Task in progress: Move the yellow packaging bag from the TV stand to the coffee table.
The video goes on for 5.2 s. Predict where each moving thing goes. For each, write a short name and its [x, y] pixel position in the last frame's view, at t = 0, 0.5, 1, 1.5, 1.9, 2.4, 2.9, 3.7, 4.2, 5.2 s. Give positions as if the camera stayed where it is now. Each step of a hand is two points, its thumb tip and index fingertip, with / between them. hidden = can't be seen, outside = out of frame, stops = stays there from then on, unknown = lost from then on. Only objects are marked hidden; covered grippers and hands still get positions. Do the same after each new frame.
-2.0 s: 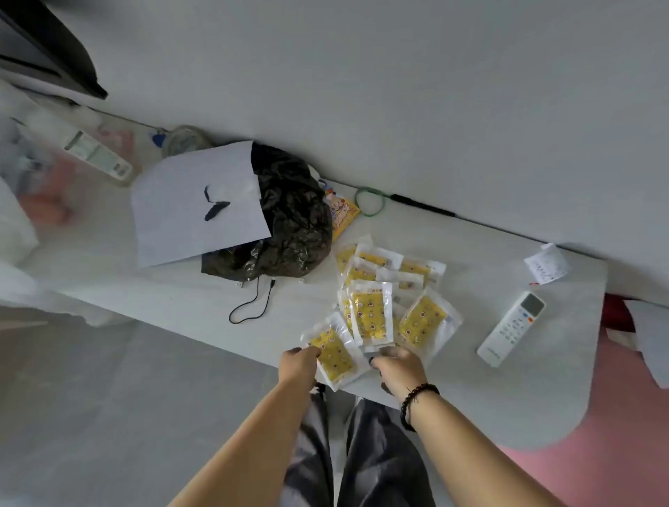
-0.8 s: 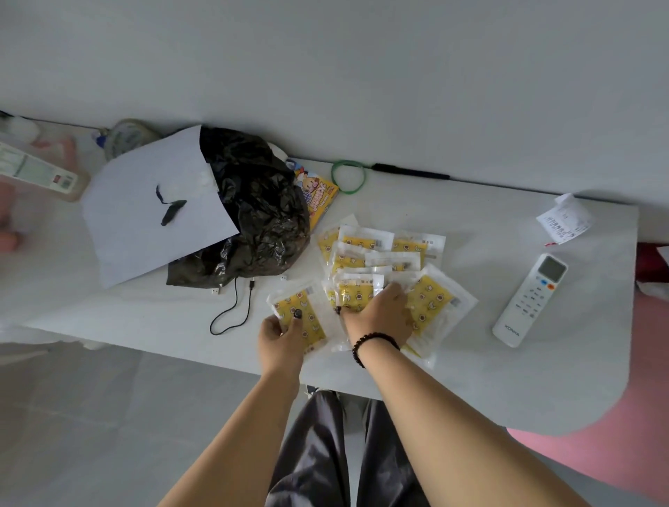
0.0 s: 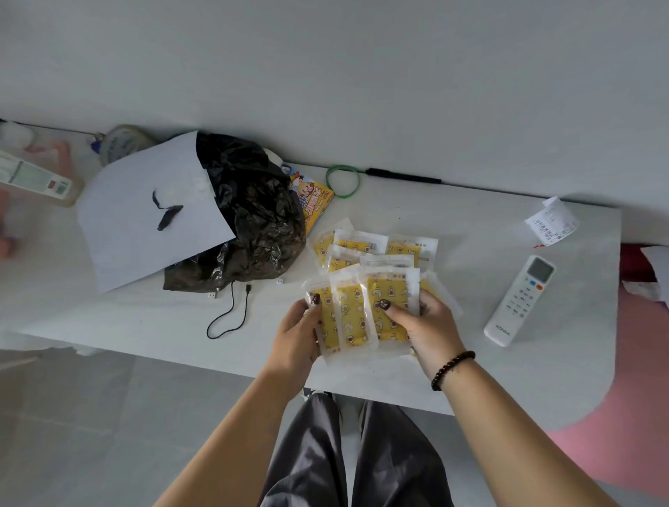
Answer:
small bunch of yellow packets: [361, 310] [362, 313] [334, 301] [337, 310] [359, 320] hidden hidden hidden hidden outside
left hand: [318, 307]/[330, 304] [355, 313]/[342, 304] [331, 298]/[323, 292] [330, 308]/[321, 301] [342, 325]/[342, 310] [352, 415]/[361, 367] unknown
right hand: [382, 304]/[386, 295] [384, 307]/[381, 295] [400, 292]/[441, 321] [424, 302]/[436, 305] [497, 294]/[500, 274] unknown

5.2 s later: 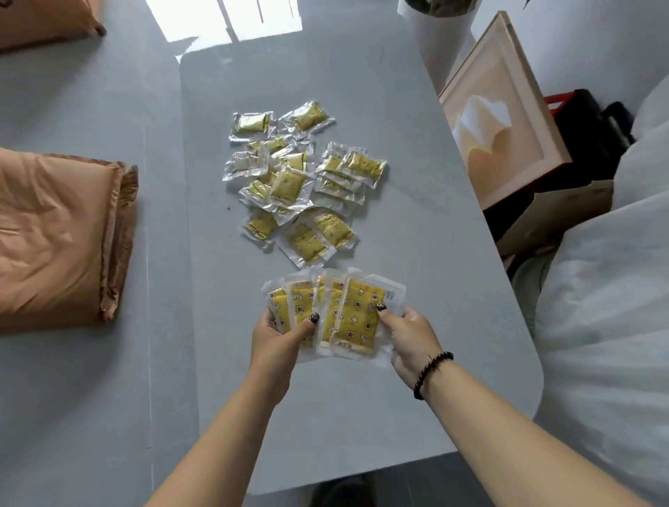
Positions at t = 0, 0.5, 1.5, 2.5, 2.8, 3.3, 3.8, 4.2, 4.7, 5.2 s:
small bunch of yellow packets: [332, 314] [315, 269] [343, 297] hidden hidden hidden hidden hidden hidden hidden
left hand: [314, 322]/[303, 303] [286, 271]/[279, 257] [418, 357]/[443, 327] unknown
right hand: [379, 313]/[371, 305] [368, 257]/[360, 258] [527, 378]/[515, 356] unknown

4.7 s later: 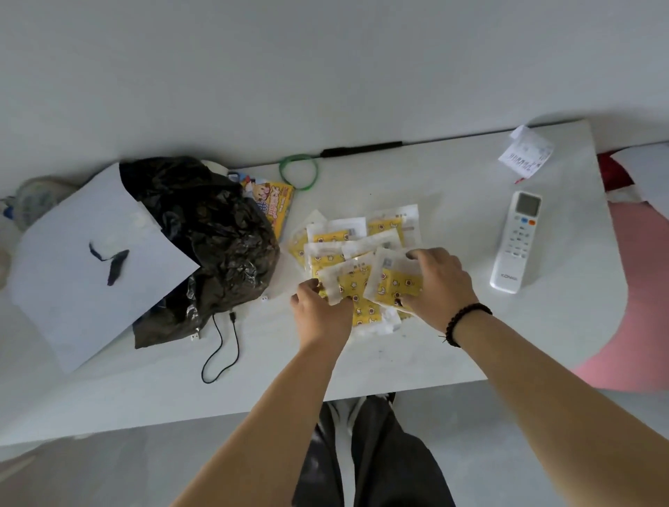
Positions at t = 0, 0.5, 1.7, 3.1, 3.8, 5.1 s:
large bunch of yellow packets: [361, 274] [365, 276] [359, 276] [338, 280] [329, 299] hidden
left hand: [347, 297]/[319, 280] [355, 286]/[348, 295] [328, 286]/[337, 276] [324, 284]/[328, 271] [310, 310]/[321, 294] unknown
right hand: [401, 293]/[409, 253] [407, 302]/[425, 271] [366, 273]/[369, 264] [368, 274]/[368, 262] [358, 293]/[354, 279] unknown

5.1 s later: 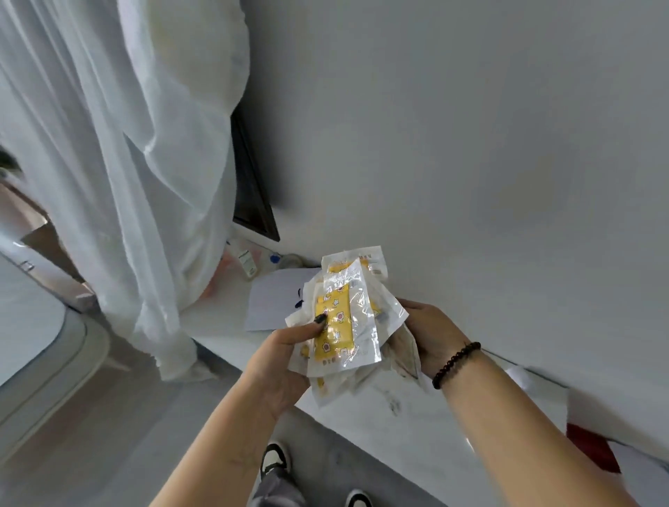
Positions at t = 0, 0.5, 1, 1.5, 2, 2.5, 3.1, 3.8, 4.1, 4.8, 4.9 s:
large bunch of yellow packets: [345, 324] [155, 391] outside outside outside outside outside outside outside outside outside
left hand: [328, 334]/[338, 325] [87, 437]/[122, 406] outside outside outside outside outside outside outside outside outside
right hand: [373, 313]/[363, 305] [158, 377]/[143, 382] outside outside outside outside outside outside outside outside outside

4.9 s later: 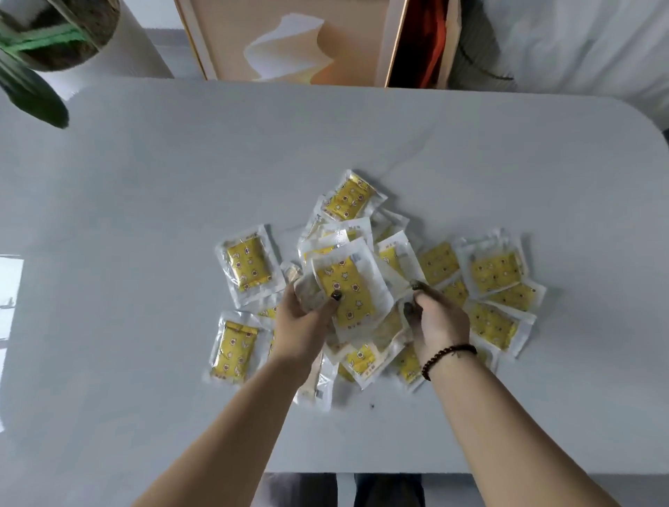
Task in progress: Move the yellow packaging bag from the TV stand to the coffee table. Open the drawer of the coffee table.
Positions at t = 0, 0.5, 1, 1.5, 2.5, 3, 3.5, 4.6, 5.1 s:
large bunch of yellow packets: [350, 295] [361, 296] [365, 301] [354, 300] stops
left hand: [337, 299]/[327, 280] [330, 293]/[339, 304] [322, 303]/[319, 306] [325, 318]/[314, 321] [354, 402]/[354, 392] [354, 397]/[355, 390] [354, 406]/[359, 395] outside/[310, 498] outside/[309, 501]
right hand: [412, 295]/[411, 287] [396, 304]/[409, 297] [431, 318]/[439, 319] [440, 358]/[455, 337] [376, 403]/[374, 394] [375, 390]/[372, 385] [376, 388]/[370, 384] outside/[350, 484] [349, 486]/[345, 444]

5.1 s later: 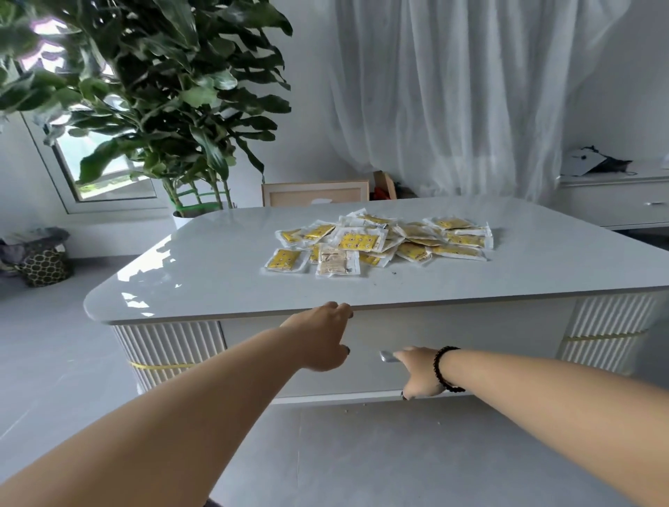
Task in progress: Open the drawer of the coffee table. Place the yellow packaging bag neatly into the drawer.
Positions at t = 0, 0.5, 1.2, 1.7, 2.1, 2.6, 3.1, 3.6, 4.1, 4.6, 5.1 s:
white coffee table drawer: [397, 353] [400, 366] [420, 420] [437, 474] [366, 339] stops
yellow packet with printed back: [338, 262] [338, 262] [338, 262] [338, 262] [338, 262] [338, 262] [326, 256] [327, 255] [310, 251] [327, 258] [338, 255]
yellow patterned packet: [359, 240] [359, 240] [359, 240] [359, 240] [359, 240] [359, 240] [358, 242] [363, 245] [360, 243] [372, 246] [356, 253]
left hand: [352, 342]/[351, 305] [331, 347]/[328, 322] [340, 373]/[344, 354] [346, 420]/[347, 390] [341, 332]/[336, 320] [352, 272]/[336, 249] [331, 254]/[330, 255] [318, 252]/[316, 248] [301, 262]/[272, 227] [313, 261]/[314, 231] [336, 259]/[315, 226]
right hand: [403, 393]/[386, 351] [391, 335]/[381, 317] [397, 361]/[399, 358] [406, 413]/[409, 391] [382, 357]/[381, 351] [385, 254]/[381, 254] [364, 247]/[363, 240] [364, 261]/[367, 232] [374, 250]/[387, 266] [379, 255]/[395, 241] [359, 258]/[363, 253]

